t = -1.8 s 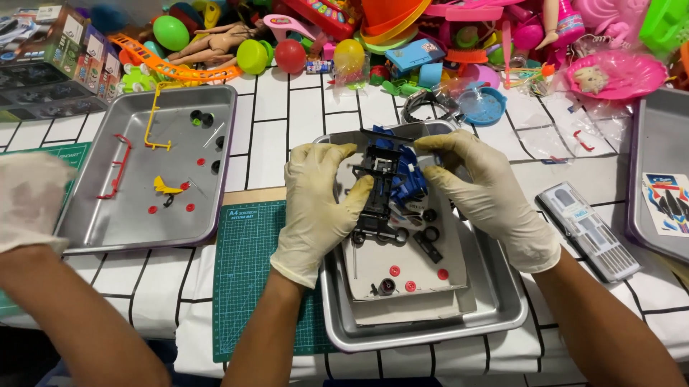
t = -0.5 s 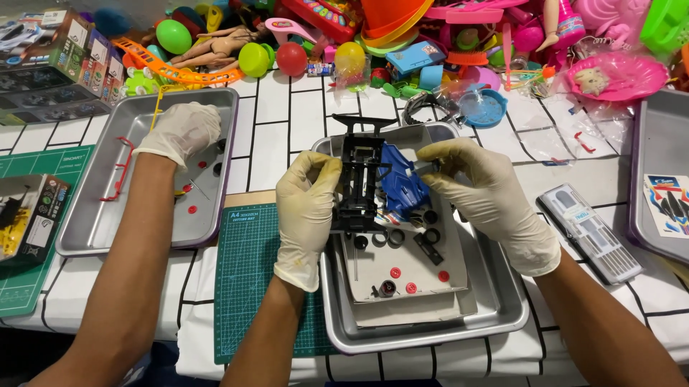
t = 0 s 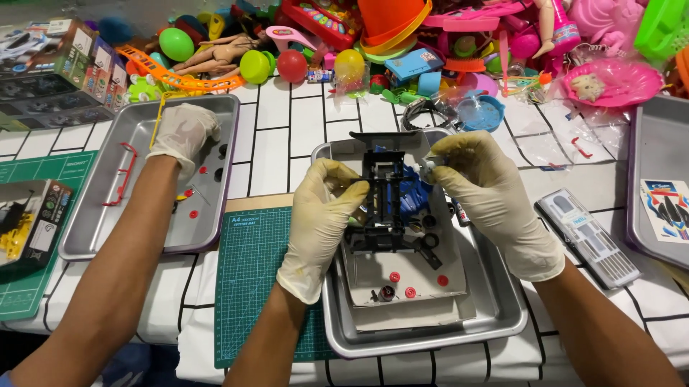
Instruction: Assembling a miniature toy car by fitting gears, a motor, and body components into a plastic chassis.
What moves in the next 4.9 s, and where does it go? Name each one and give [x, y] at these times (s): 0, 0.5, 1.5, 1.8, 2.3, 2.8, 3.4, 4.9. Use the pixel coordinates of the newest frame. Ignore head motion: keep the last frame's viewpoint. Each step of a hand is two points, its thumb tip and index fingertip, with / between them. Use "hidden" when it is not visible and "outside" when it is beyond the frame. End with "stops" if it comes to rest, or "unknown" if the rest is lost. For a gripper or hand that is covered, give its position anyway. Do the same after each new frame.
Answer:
black plastic toy car chassis: [383, 196] [424, 185] [428, 205] [418, 205] [420, 201] [424, 202] stops
small silver motor: [430, 170] [454, 149] [426, 169] [429, 181] [419, 175] [417, 177] [417, 177] [421, 181]
left hand: [368, 179]/[351, 176] [414, 180]/[410, 152] [423, 197]/[420, 171] [421, 178]/[409, 162] [421, 175]/[410, 161] [428, 182]/[416, 159] [432, 182]/[420, 164] [432, 185]/[428, 170]
right hand: [431, 168]/[438, 145] [447, 154]/[452, 129] [427, 169]/[423, 149] [415, 183]/[417, 160] [427, 170]/[432, 161] [426, 170]/[434, 168] [427, 169]/[436, 172] [427, 169]/[434, 175]

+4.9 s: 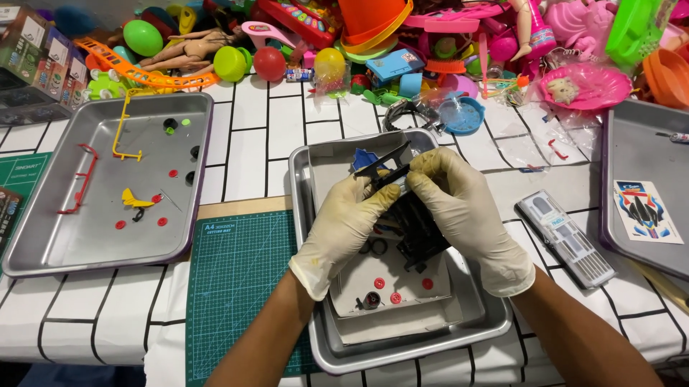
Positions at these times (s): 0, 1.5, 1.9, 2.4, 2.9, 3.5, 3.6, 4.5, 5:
left hand: [413, 190]/[409, 173] [410, 192]/[406, 183] [404, 196]/[400, 180] [404, 195]/[399, 178] [400, 186]/[398, 167] [404, 190]/[389, 159] [406, 194]/[391, 164] [409, 187]/[399, 171] [401, 193]/[395, 164]
right hand: [407, 172]/[415, 178] [410, 174]/[416, 174] [411, 175]/[415, 158] [403, 187]/[412, 171] [412, 177]/[413, 169] [408, 200]/[421, 160] [411, 200]/[424, 158] [408, 187]/[413, 167] [411, 181]/[418, 155]

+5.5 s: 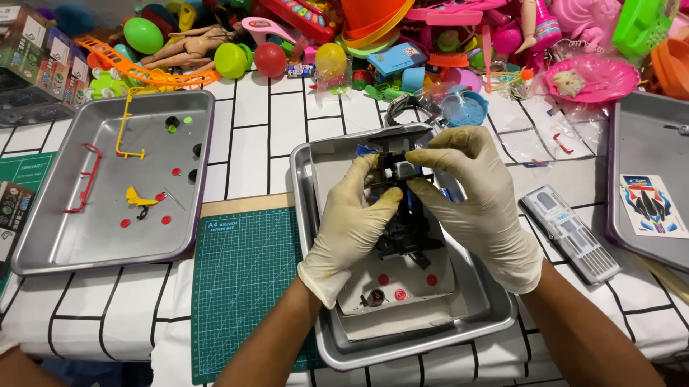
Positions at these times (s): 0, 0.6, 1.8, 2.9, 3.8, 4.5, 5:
small silver motor: [405, 169] [406, 178] hidden [427, 192] hidden hidden hidden
left hand: [401, 187]/[390, 152] [403, 191]/[400, 154] [402, 196]/[401, 167] [408, 189]/[399, 161] [406, 188]/[387, 152] [407, 189]/[391, 150] [406, 190]/[393, 149]
right hand: [407, 176]/[412, 151] [414, 181]/[414, 161] [428, 166]/[420, 162] [439, 167]/[426, 168] [444, 159]/[422, 167] [420, 189]/[417, 179] [411, 181]/[404, 169]

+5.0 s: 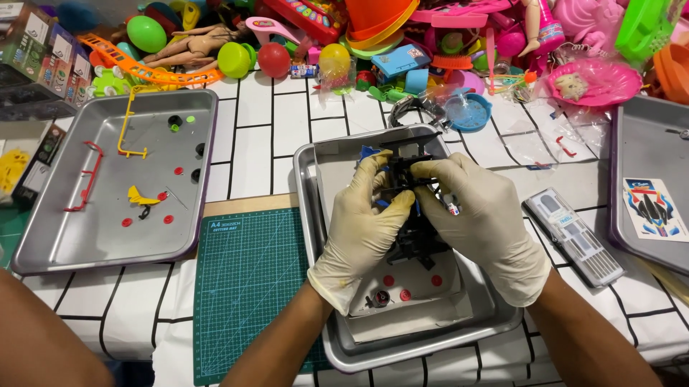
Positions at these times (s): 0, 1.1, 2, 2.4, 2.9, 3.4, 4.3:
left hand: [413, 191]/[400, 151] [411, 194]/[400, 155] [410, 193]/[399, 154] [410, 192]/[398, 153] [409, 190]/[397, 152] [404, 192]/[398, 154] [402, 182]/[381, 146]
right hand: [418, 183]/[411, 171] [423, 186]/[418, 174] [424, 195]/[422, 180] [423, 192]/[418, 169] [439, 170]/[431, 159] [414, 191]/[410, 169] [500, 121]/[463, 139]

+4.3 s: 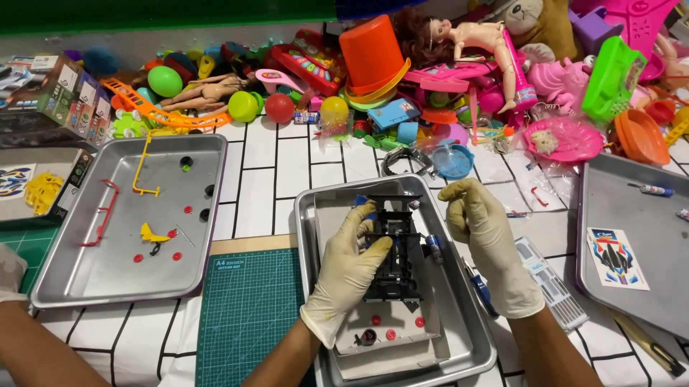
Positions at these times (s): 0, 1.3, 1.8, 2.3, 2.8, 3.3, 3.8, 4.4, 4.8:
black plastic toy car chassis: [394, 249] [391, 244] [391, 242] [391, 247] [393, 247] [394, 247] [392, 249] [394, 252] [404, 259]
small silver motor: hidden [426, 210] [414, 211] [402, 218] [394, 220] [395, 222] [387, 226] [392, 234] [401, 239]
left hand: [389, 237]/[372, 202] [390, 242]/[372, 201] [389, 239]/[373, 203] [393, 240]/[376, 203] [393, 242]/[382, 204] [386, 243]/[376, 206] [387, 227]/[370, 211] [398, 230]/[377, 212] [406, 241]/[396, 224]
right hand: [473, 188]/[444, 196] [423, 212]/[424, 184] [418, 219]/[413, 197] [404, 226]/[409, 219] [402, 229]/[403, 221] [398, 228]/[398, 225] [390, 236]/[392, 227] [396, 243]/[401, 214] [399, 243]/[407, 225]

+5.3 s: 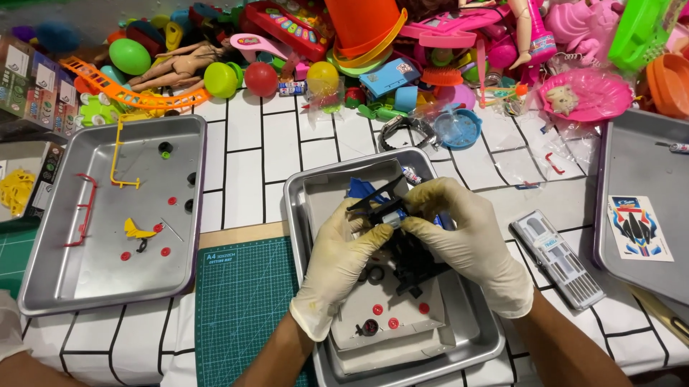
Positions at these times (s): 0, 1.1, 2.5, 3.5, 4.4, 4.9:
black plastic toy car chassis: [403, 239] [396, 257] [396, 246] [387, 228] [381, 231] [376, 225]
small silver motor: [392, 218] [393, 224] [390, 219] [375, 206] [371, 205] [370, 203]
left hand: [400, 224]/[386, 202] [391, 219]/[389, 200] [389, 212]/[380, 193] [382, 210]/[374, 193] [372, 210]/[373, 201] [377, 213]/[373, 195]
right hand: [401, 224]/[412, 199] [398, 230]/[390, 208] [394, 230]/[399, 198] [385, 200]/[388, 197] [382, 197]/[388, 183] [380, 197]/[373, 173]

